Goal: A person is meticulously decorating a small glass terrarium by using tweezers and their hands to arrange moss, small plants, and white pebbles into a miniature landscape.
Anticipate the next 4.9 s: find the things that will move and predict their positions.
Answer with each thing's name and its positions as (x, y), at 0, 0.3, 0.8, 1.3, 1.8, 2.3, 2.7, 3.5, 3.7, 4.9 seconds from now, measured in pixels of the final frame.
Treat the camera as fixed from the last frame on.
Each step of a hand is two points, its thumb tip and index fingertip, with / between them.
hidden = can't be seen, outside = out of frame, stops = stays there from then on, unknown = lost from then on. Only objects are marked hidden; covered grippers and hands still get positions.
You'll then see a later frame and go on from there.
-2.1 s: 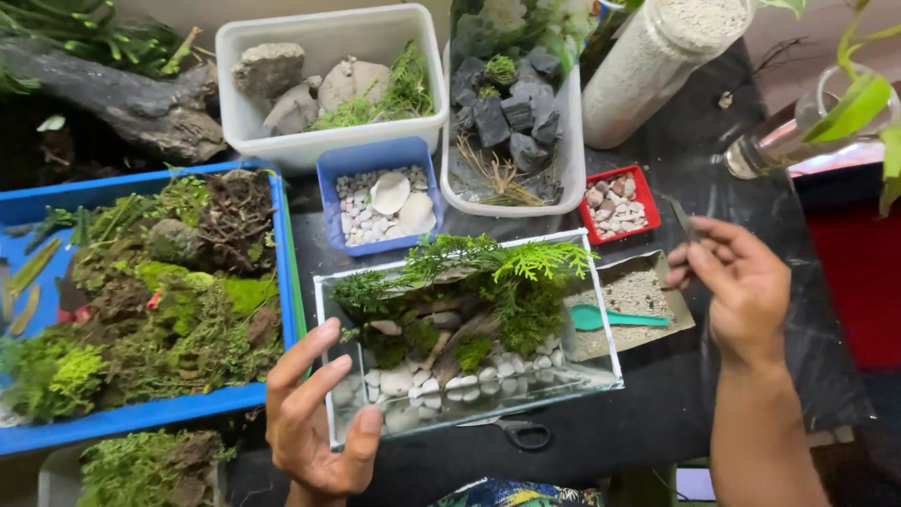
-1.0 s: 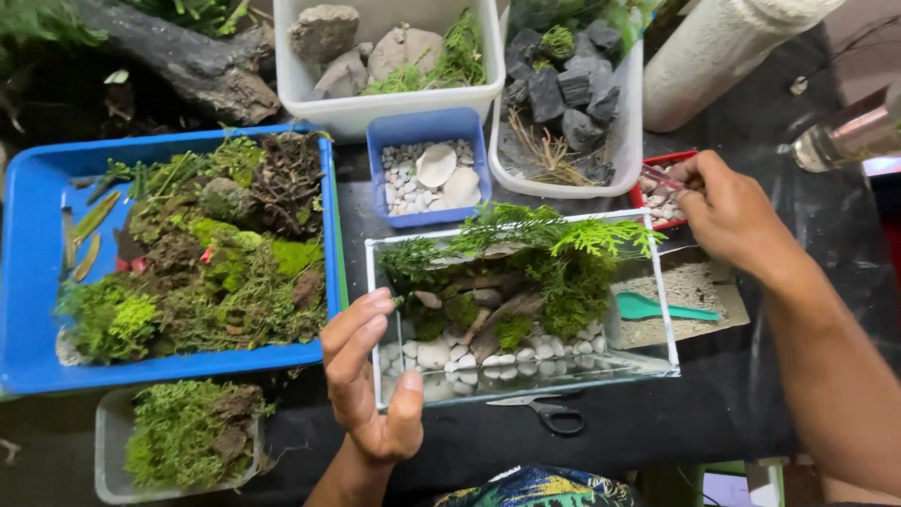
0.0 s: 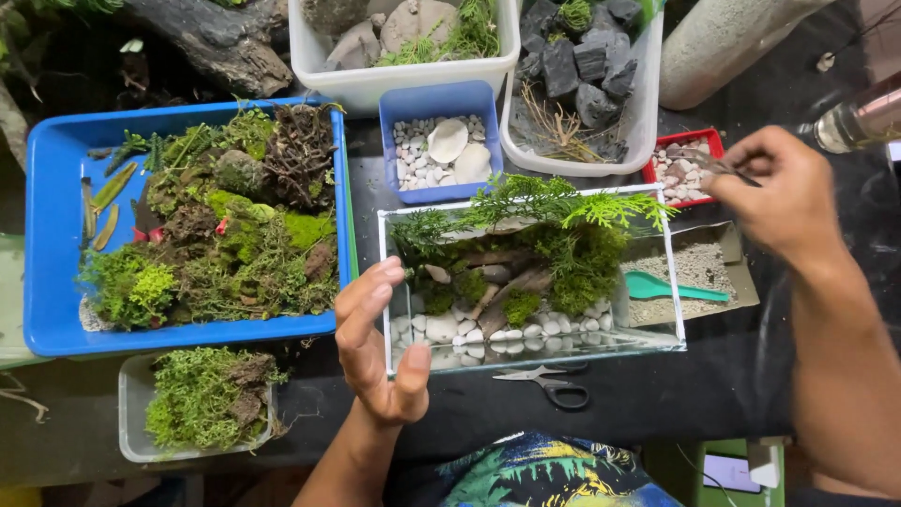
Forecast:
metal tweezers: (728, 169) (767, 191) (725, 315) (580, 343) (610, 292) (582, 294) (576, 297) (554, 279) (537, 275) hidden
pale pinkish pebble: (708, 180) (748, 212) (687, 300) (556, 312) (516, 291) (519, 289) (522, 297) (526, 279) (523, 273) (517, 269)
left hand: (416, 345)/(387, 294) (405, 370)/(384, 299) (470, 365)/(479, 346) (545, 344)/(544, 298) (514, 311)/(520, 274) (519, 308)/(515, 288) (525, 313)/(518, 293) (498, 297)/(498, 271) stops
right hand: (709, 178)/(727, 166) (735, 215)/(771, 188) (682, 332)/(686, 273) (561, 338)/(558, 294) (618, 318)/(610, 293) (595, 317)/(576, 279) (585, 314)/(584, 285) (581, 285)/(592, 289) (583, 288)/(581, 289) (568, 275)/(559, 276)

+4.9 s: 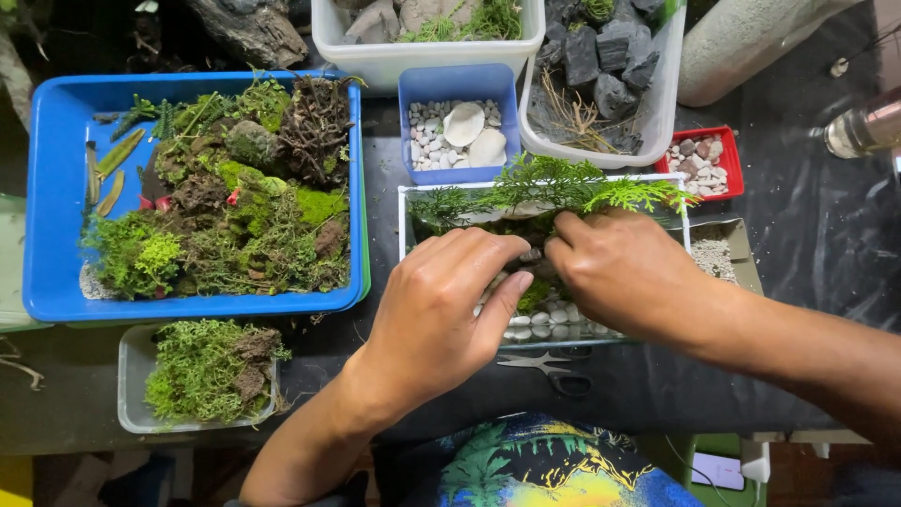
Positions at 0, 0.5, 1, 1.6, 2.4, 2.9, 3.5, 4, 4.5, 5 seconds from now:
metal tweezers: hidden hidden hidden hidden (554, 251) (635, 250) (778, 247) (768, 186) (739, 180) (724, 183)
left hand: (523, 274)/(524, 253) (525, 274)/(525, 253) (528, 276)/(525, 255) (528, 276)/(528, 252) (487, 307)/(502, 308) (502, 270)/(500, 274) (488, 279)/(499, 285) (513, 298)/(529, 289) (517, 279)/(544, 245) (518, 274)/(541, 244)
right hand: (583, 262)/(574, 262) (582, 261)/(580, 264) (589, 264)/(578, 262) (603, 265)/(594, 265) (606, 261)/(603, 264) (602, 266)/(583, 254) (762, 242)/(763, 235) (775, 193)/(771, 180) (748, 188)/(744, 171) (736, 191)/(734, 175)

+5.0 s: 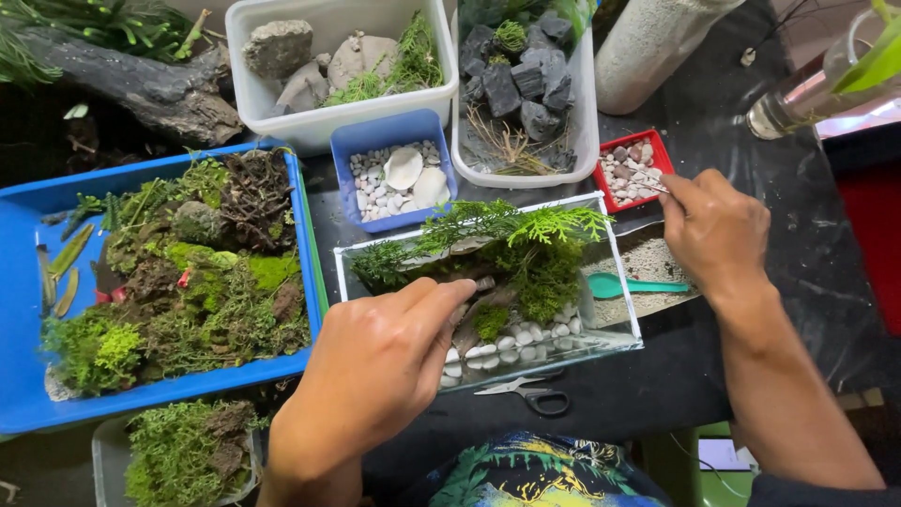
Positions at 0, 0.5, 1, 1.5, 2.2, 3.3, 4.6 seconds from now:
metal tweezers: (656, 186) (651, 188) (686, 182) (685, 200) (676, 200) (698, 184) (721, 281)
dark green conifer sprig: (470, 225) (470, 225) (470, 225) (470, 225) (470, 225) (470, 225) (490, 225)
left hand: (451, 320)/(470, 286) (453, 320)/(473, 285) (462, 327)/(474, 286) (469, 340)/(507, 321) (501, 309)/(542, 278) (526, 306)/(577, 276) (509, 309)/(555, 309)
right hand: (668, 191)/(663, 177) (663, 192)/(654, 177) (691, 184)/(690, 173) (686, 201)/(685, 190) (676, 202)/(676, 191) (723, 190)/(721, 184) (728, 290)/(724, 268)

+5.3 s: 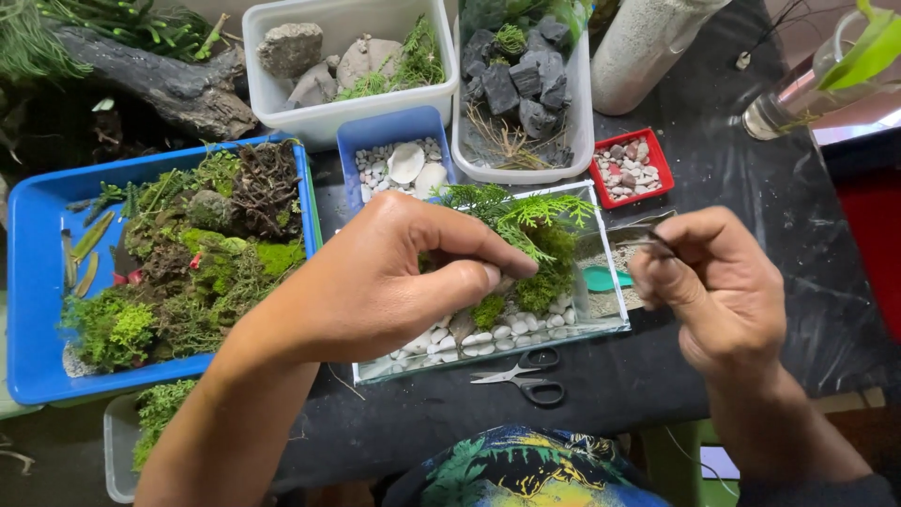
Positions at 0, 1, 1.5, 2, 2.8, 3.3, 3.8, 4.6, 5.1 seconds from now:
metal tweezers: (653, 244) (641, 210) (650, 198) (642, 220) (686, 219) (721, 210) (670, 187) (604, 204) (602, 208)
dark green conifer sprig: (489, 211) (585, 224) (560, 221) (557, 209) (618, 220) (652, 203) (609, 182) hidden hidden
left hand: (489, 272)/(533, 284) (546, 265)/(556, 282) (541, 253)/(542, 255) (532, 238)/(531, 242) (526, 235)/(524, 217) (544, 275)/(557, 254) (535, 252)/(548, 235) (528, 243)/(539, 233) (520, 257)/(531, 254)
right hand: (655, 264)/(655, 246) (565, 243)/(553, 228) (650, 232)/(626, 204) (661, 229)/(662, 208) (715, 220)/(715, 207) (761, 217)/(757, 196) (696, 180)/(705, 173) (658, 196)/(652, 224) (656, 196)/(651, 221)

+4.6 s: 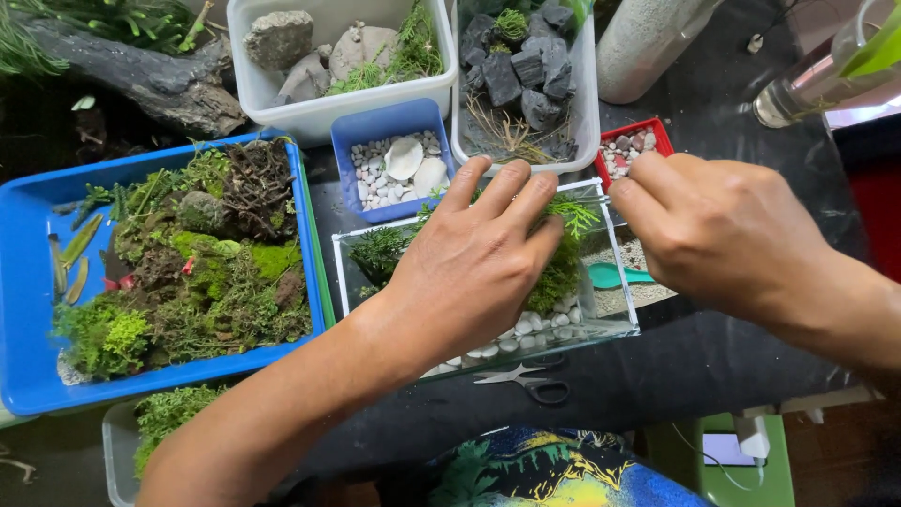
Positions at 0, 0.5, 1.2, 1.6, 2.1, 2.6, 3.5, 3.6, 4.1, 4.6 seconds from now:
metal tweezers: (607, 199) (604, 203) (630, 187) (600, 207) (618, 223) (610, 217) hidden hidden hidden hidden
left hand: (527, 241)/(539, 231) (519, 256)/(531, 253) (516, 281)/(543, 273) (514, 259)/(533, 249) (513, 242)/(550, 201) (517, 240)/(547, 206) (517, 226)/(565, 213) (521, 228)/(562, 207) (535, 210)/(601, 199) (511, 236)/(539, 188)
right hand: (663, 190)/(657, 219) (661, 190)/(655, 216) (647, 185)/(656, 180) (619, 202)/(621, 189) (645, 234)/(643, 206) (647, 218)/(627, 211) (617, 219)/(623, 209) (619, 229)/(622, 213) (609, 221)/(608, 211) (599, 232)/(600, 219)

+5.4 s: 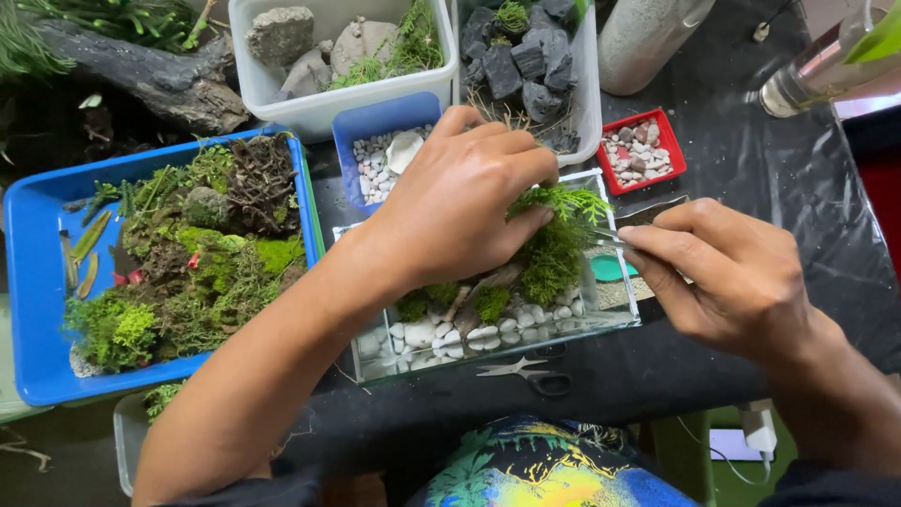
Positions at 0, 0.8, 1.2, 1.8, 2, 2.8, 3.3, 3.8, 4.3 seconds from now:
metal tweezers: (610, 235) (607, 191) (626, 184) (665, 206) (666, 208) (678, 250) (642, 251) (646, 258) (646, 261)
left hand: (547, 215)/(528, 194) (499, 219)/(499, 175) (538, 205)/(525, 188) (532, 197)/(517, 182) (521, 215)/(527, 189) (502, 224)/(508, 139) (377, 215)/(385, 181) (384, 219)/(378, 218) (364, 218)/(365, 220)
right hand: (631, 244)/(628, 228) (624, 197)/(627, 183) (647, 186)/(651, 170) (680, 215)/(693, 200) (684, 219)/(698, 202) (704, 260)/(717, 241) (662, 250)/(661, 231) (683, 268)/(676, 246) (682, 271)/(676, 247)

